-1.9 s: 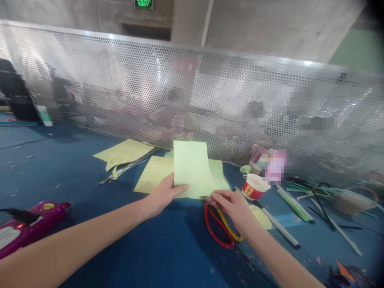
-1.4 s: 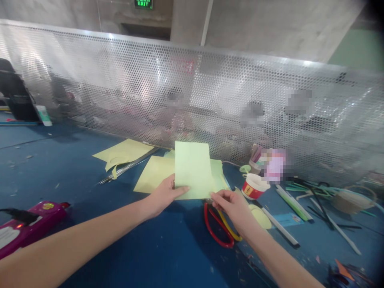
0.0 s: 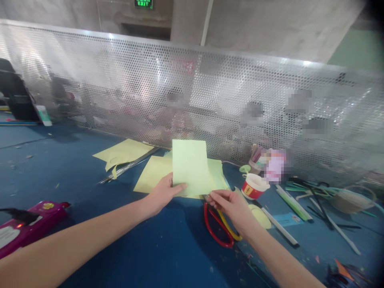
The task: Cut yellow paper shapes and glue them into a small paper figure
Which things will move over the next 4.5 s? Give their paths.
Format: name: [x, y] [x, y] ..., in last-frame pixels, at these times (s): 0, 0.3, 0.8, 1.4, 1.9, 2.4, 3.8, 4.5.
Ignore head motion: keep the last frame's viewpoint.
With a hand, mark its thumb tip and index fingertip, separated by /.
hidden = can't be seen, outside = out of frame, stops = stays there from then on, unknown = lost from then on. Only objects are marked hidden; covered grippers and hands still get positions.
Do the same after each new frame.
right hand: [210, 193]/[207, 196] [210, 193]/[207, 198] [211, 192]/[214, 201] [210, 192]/[212, 201] [210, 192]/[217, 203] [212, 191]/[209, 195] [212, 191]/[211, 198] [212, 190]/[216, 201]

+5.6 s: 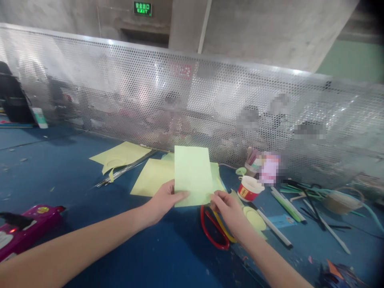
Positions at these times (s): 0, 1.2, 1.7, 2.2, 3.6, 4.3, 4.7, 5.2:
pale yellow-green paper sheet: [193, 176] [200, 162] [201, 163] [201, 164] [206, 161] [208, 166] [212, 162] [209, 165]
left hand: [191, 193]/[193, 182] [209, 191]/[208, 179] [209, 194]/[207, 189] [208, 189]/[208, 186] [208, 189]/[207, 182] [208, 190]/[208, 189] [208, 191]/[205, 184] [206, 194]/[203, 183]
right hand: [209, 194]/[215, 207] [210, 190]/[210, 195] [212, 189]/[214, 202] [211, 189]/[216, 200] [216, 186]/[217, 193] [217, 185]/[220, 198] [214, 187]/[214, 194] [211, 190]/[213, 201]

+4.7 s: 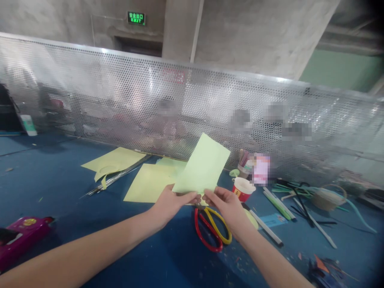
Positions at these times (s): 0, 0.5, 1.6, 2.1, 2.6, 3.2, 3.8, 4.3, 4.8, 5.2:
pale yellow-green paper sheet: [203, 166] [200, 169] [201, 170] [200, 169] [200, 171] [200, 170] [193, 167] [202, 166] [199, 167] [196, 168]
right hand: [205, 190]/[205, 197] [201, 193]/[204, 204] [201, 193]/[206, 204] [203, 192]/[205, 202] [206, 191]/[211, 202] [207, 189]/[209, 202] [207, 192]/[208, 184] [206, 193]/[205, 191] [204, 193]/[205, 193] [204, 193]/[207, 190]

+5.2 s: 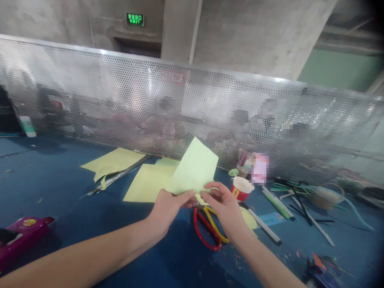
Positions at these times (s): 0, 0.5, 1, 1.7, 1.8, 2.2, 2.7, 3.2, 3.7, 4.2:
left hand: [196, 192]/[195, 194] [194, 189]/[193, 187] [195, 190]/[196, 187] [195, 188]/[195, 187] [194, 188]/[194, 187] [194, 188]/[198, 184] [195, 190]/[197, 185] [195, 191]/[196, 185] [194, 189]/[193, 185] [192, 185]/[195, 187]

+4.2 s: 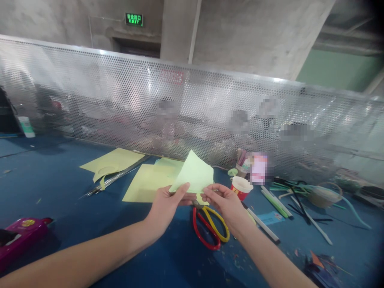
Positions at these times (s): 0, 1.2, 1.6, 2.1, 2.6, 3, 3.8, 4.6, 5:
pale yellow-green paper sheet: [193, 174] [191, 180] [192, 185] [197, 176] [198, 176] [199, 171] [216, 205] [215, 185] [216, 184]
left hand: [191, 185]/[194, 187] [199, 209]/[200, 198] [198, 206]/[202, 201] [195, 194]/[196, 191] [193, 197]/[192, 187] [195, 196]/[194, 188] [194, 190]/[194, 196] [195, 190]/[192, 197] [195, 191]/[198, 195]
right hand: [204, 189]/[207, 190] [209, 186]/[216, 177] [208, 187]/[209, 181] [207, 188]/[207, 185] [204, 191]/[203, 189] [200, 194]/[200, 188] unknown

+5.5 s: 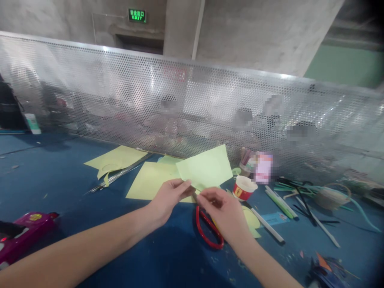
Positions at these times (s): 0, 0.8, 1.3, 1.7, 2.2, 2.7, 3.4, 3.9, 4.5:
pale yellow-green paper sheet: [205, 169] [213, 170] [201, 177] [201, 175] [203, 173] [203, 176] [207, 170] [179, 201] [180, 212]
left hand: [194, 181]/[195, 189] [200, 189]/[201, 195] [194, 183]/[197, 188] [200, 186]/[202, 193] [199, 186]/[200, 192] [199, 188]/[201, 192] [198, 186]/[198, 192] [175, 196]/[171, 190] [165, 238]/[167, 241]
right hand: [198, 197]/[198, 199] [204, 196]/[203, 195] [206, 194]/[205, 196] [207, 193]/[205, 194] [206, 194]/[202, 193] [207, 196]/[204, 197] [207, 195]/[200, 192] [185, 222]/[179, 224] [178, 238]/[172, 241]

